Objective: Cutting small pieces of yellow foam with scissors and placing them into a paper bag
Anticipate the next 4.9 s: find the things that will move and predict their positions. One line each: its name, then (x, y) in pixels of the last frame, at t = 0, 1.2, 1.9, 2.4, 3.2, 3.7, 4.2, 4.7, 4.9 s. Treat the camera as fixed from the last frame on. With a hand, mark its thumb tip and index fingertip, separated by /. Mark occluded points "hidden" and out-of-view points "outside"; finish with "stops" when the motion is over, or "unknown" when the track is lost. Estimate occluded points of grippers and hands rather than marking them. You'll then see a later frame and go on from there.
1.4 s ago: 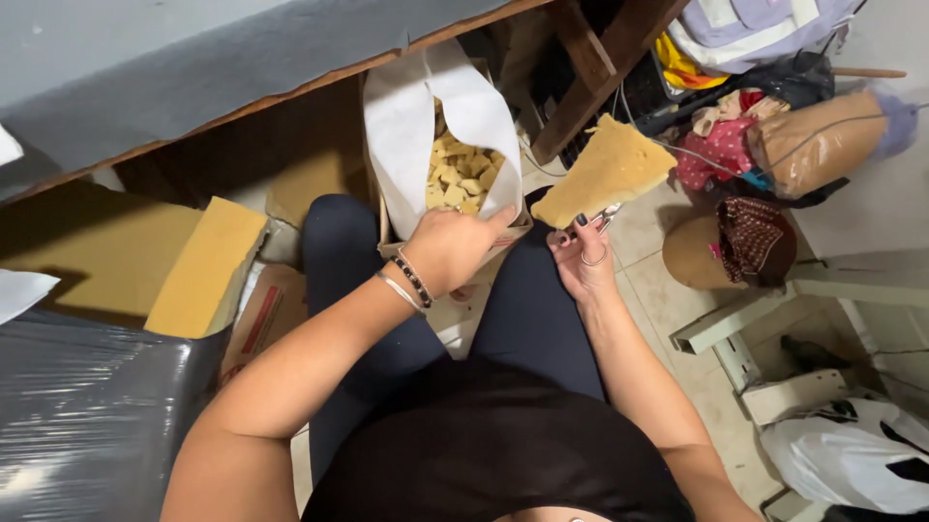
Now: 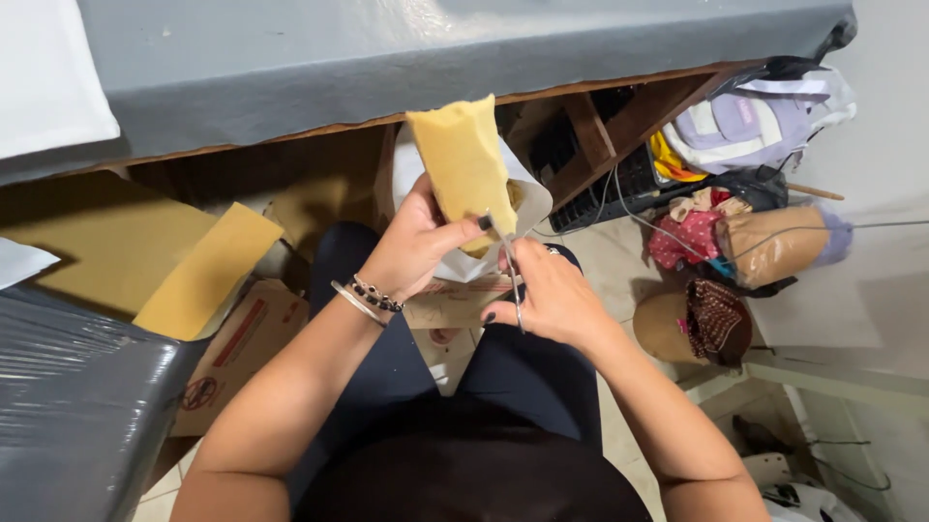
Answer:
large yellow foam piece: (463, 164) (466, 213) (462, 236) (449, 237) (473, 198) outside outside stops
thin yellow foam strip: hidden hidden hidden hidden (507, 166) (542, 177) (528, 185) (531, 220) (544, 154)
metal scissors: (511, 268) (498, 259) (500, 256) (476, 224) (559, 175) (603, 178) (580, 193) (570, 187) (613, 179)
white bag of foam pieces: (486, 218) (486, 218) (486, 218) (486, 218) (486, 218) (486, 218) (486, 218) (482, 189) (474, 190)
left hand: (489, 221)/(468, 171) (470, 207)/(447, 172) (472, 211)/(460, 169) (485, 211)/(484, 154) (493, 166)/(476, 103) outside (530, 198)/(526, 171) (523, 192)/(518, 192) (544, 193)/(539, 182)
right hand: (475, 315)/(503, 267) (469, 307)/(500, 279) (477, 310)/(499, 284) (467, 286)/(488, 286) (499, 216)/(511, 200) (543, 214)/(538, 213) (518, 221)/(522, 210) (528, 231)/(538, 209) (545, 212)/(547, 202)

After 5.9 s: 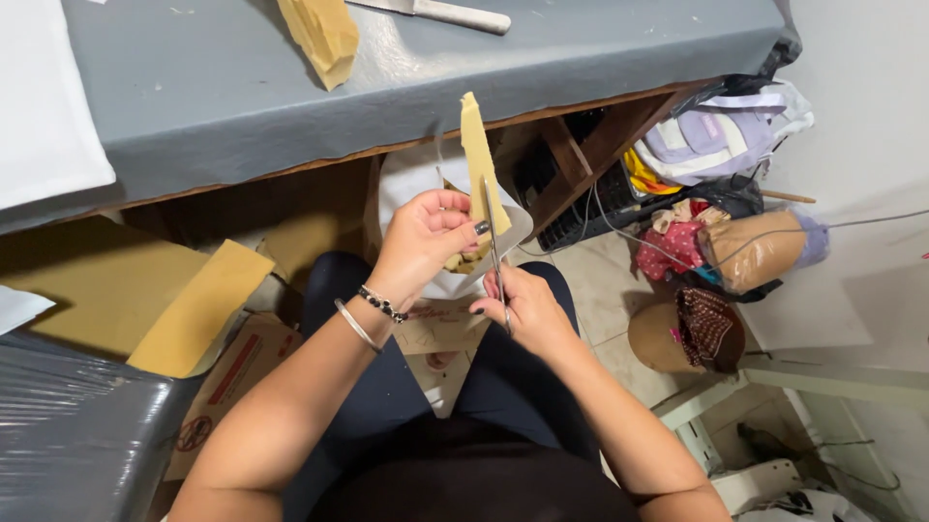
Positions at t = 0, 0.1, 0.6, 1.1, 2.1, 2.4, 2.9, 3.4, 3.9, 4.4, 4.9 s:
thin yellow foam strip: (480, 174) (480, 177) (474, 206) (467, 217) (451, 207) (436, 194) (457, 225) (458, 223) (459, 215) (468, 232) (455, 232)
metal scissors: (493, 249) (493, 248) (489, 253) (482, 255) (485, 242) (525, 261) (490, 255) (498, 264) (500, 262) (493, 253) (494, 254)
left hand: (482, 228)/(471, 206) (483, 229)/(470, 203) (479, 220)/(461, 182) (468, 195)/(465, 165) (459, 183)/(470, 182) (446, 187)/(446, 159) (440, 237)/(443, 226) (444, 233)/(449, 213) (448, 228)/(448, 203) (469, 263)/(456, 217) (440, 247)/(447, 233)
right hand: (469, 307)/(491, 296) (470, 304)/(493, 297) (467, 307)/(493, 296) (461, 301)/(492, 301) (502, 285)/(483, 307) (531, 327)/(521, 323) (485, 293)/(507, 319) (504, 292)/(510, 326) (507, 287)/(508, 326) (492, 284)/(510, 323) (499, 281)/(518, 319)

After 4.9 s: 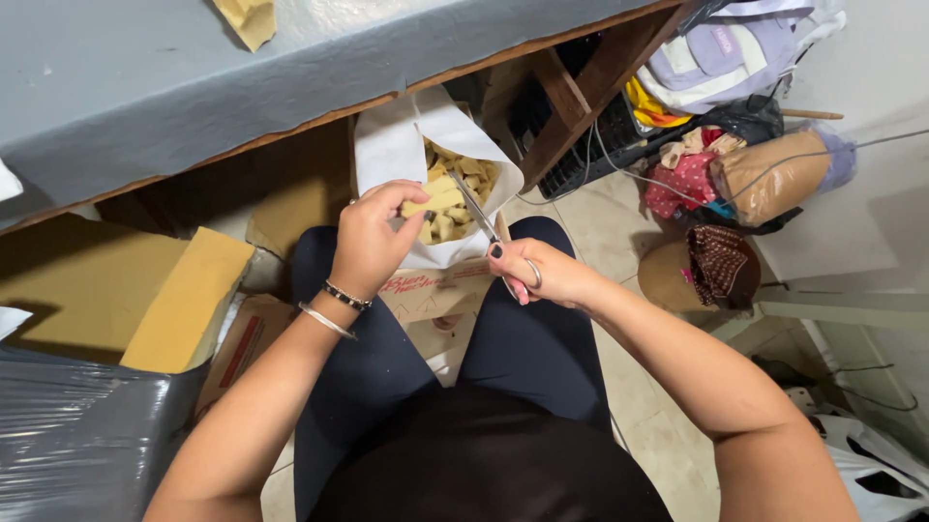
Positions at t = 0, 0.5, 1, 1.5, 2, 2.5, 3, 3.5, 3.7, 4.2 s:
large yellow foam piece: (247, 20) (247, 20) (247, 20) (247, 20) (247, 20) (247, 20) (247, 20) outside outside (444, 190)
thin yellow foam strip: (434, 197) (444, 203) (445, 192) (440, 180) (449, 198) hidden hidden hidden hidden hidden
metal scissors: (480, 218) (477, 221) (479, 230) (483, 222) (476, 229) (543, 213) (566, 244) (563, 260) (557, 282) (513, 277)
left hand: (420, 216)/(426, 199) (438, 217)/(440, 202) (444, 208)/(444, 192) (435, 198)/(432, 174) (445, 206)/(432, 177) (452, 190)/(459, 170) (452, 263)/(451, 266) outside outside (452, 215)/(395, 154)
right hand: (488, 247)/(512, 286) (477, 253)/(499, 293) (486, 258)/(496, 294) (490, 252)/(503, 294) (477, 264)/(507, 300) (570, 232)/(524, 271) (589, 266)/(538, 290) (563, 294)/(530, 314) (551, 332)/(526, 335) (489, 343)/(526, 279)

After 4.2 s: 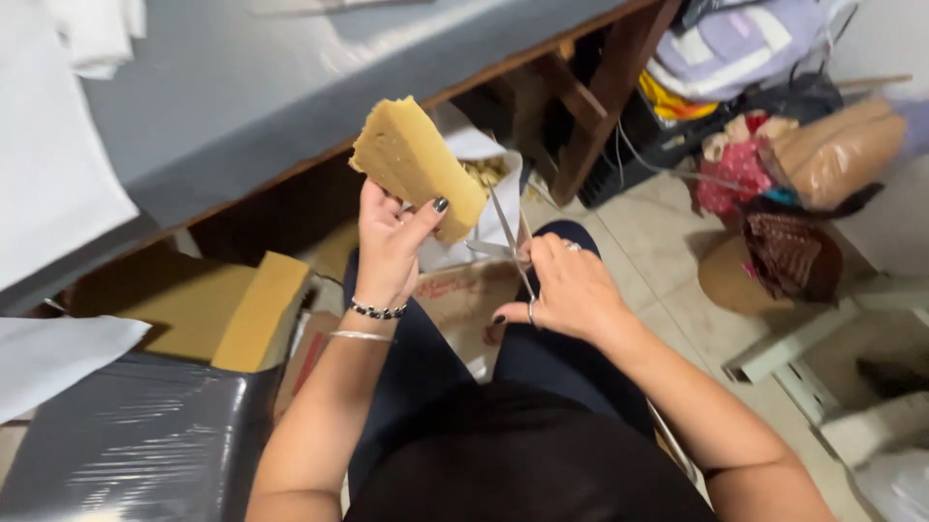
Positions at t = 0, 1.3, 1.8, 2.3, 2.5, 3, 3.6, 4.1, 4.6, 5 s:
large yellow foam piece: (417, 167) (381, 233) (381, 218) (374, 203) (372, 206) (383, 220) (386, 214) (392, 194) (404, 182) (417, 197)
metal scissors: (515, 257) (450, 245) (451, 241) (459, 235) (466, 240) (469, 230) (467, 227) (473, 221) (495, 236) (483, 243)
left hand: (442, 197)/(396, 156) (418, 225)/(398, 194) (415, 223)/(395, 190) (404, 203)/(415, 176) (396, 202)/(401, 177) (424, 209)/(416, 182) (426, 210)/(407, 186) (438, 192)/(422, 179) (443, 196)/(432, 168) (453, 217)/(446, 187)
right hand: (497, 317)/(531, 259) (441, 291)/(462, 297) (446, 284)/(460, 298) (466, 260)/(467, 296) (479, 279)/(486, 302) (458, 268)/(478, 278) (459, 268)/(480, 286) (469, 251)/(485, 280) (482, 277)/(496, 275) (471, 298)/(499, 262)

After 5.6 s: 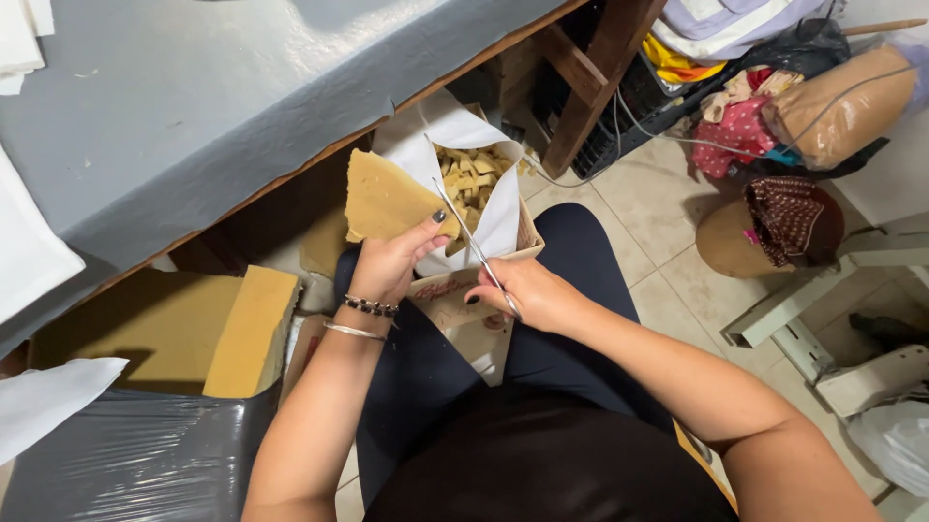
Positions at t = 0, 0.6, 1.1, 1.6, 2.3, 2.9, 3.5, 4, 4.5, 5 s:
large yellow foam piece: (393, 202) (418, 223) (490, 150) (422, 165) (455, 151) (399, 231) (399, 208) stops
metal scissors: (473, 246) (511, 187) (594, 134) (531, 129) (569, 123) (515, 163) (463, 225) (480, 216) (464, 218) (488, 211)
white bag of foam pieces: (450, 177) (450, 177) (440, 192) (447, 197) (448, 197) (446, 180) stops
left hand: (441, 220)/(424, 202) (476, 241)/(458, 216) (498, 262)/(499, 239) (465, 222)/(450, 237) (422, 225)/(395, 190) (391, 268)/(356, 212) (399, 243)/(359, 208) (389, 245)/(358, 198) (386, 237)/(365, 191) (386, 233)/(371, 189)
right hand: (468, 291)/(491, 296) (479, 226)/(479, 238) (542, 176)/(542, 179) (479, 177)/(484, 174) (510, 171)/(510, 164) (493, 230)/(482, 225) (452, 268)/(468, 285) (473, 264)/(498, 282) (461, 257)/(491, 269) (490, 254)/(523, 263)

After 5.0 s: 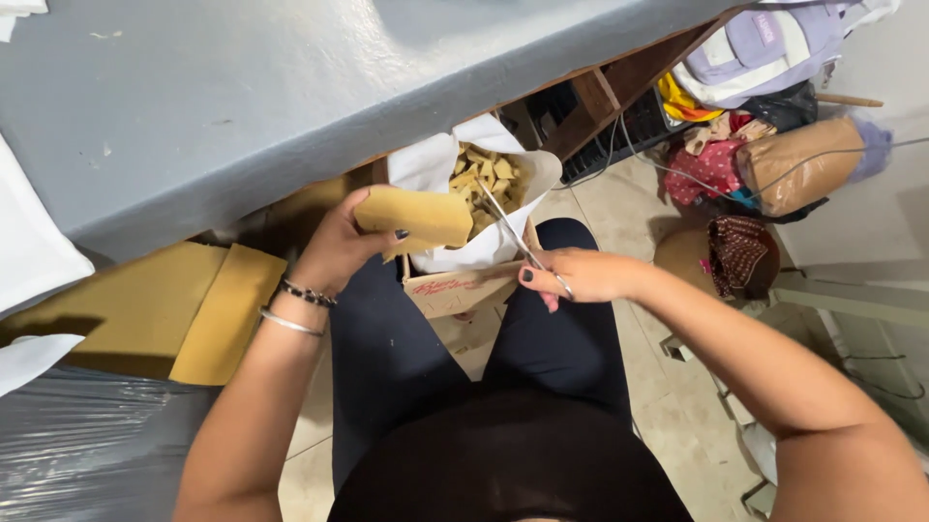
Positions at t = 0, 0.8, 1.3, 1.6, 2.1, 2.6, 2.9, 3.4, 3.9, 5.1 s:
large yellow foam piece: (414, 218) (425, 214) (425, 218) (419, 209) (427, 212) (419, 215) (420, 221) (423, 216) (433, 220) (432, 202)
metal scissors: (515, 236) (510, 235) (497, 239) (511, 223) (497, 240) (506, 242) (501, 245) (498, 242) (492, 242) (508, 241)
left hand: (404, 241)/(392, 190) (418, 233)/(409, 183) (421, 237)/(411, 189) (412, 234)/(398, 184) (426, 228)/(411, 193) (418, 233)/(400, 196) (428, 227)/(407, 219) (425, 216)/(413, 226) (436, 221)/(424, 226) (430, 221)/(403, 186)
right hand: (514, 282)/(541, 291) (520, 272)/(546, 289) (504, 279)/(532, 292) (515, 264)/(539, 284) (492, 277)/(515, 292) (505, 282)/(531, 303) (491, 302)/(515, 285) (498, 274)/(520, 300) (481, 281)/(503, 294) (495, 287)/(514, 287)

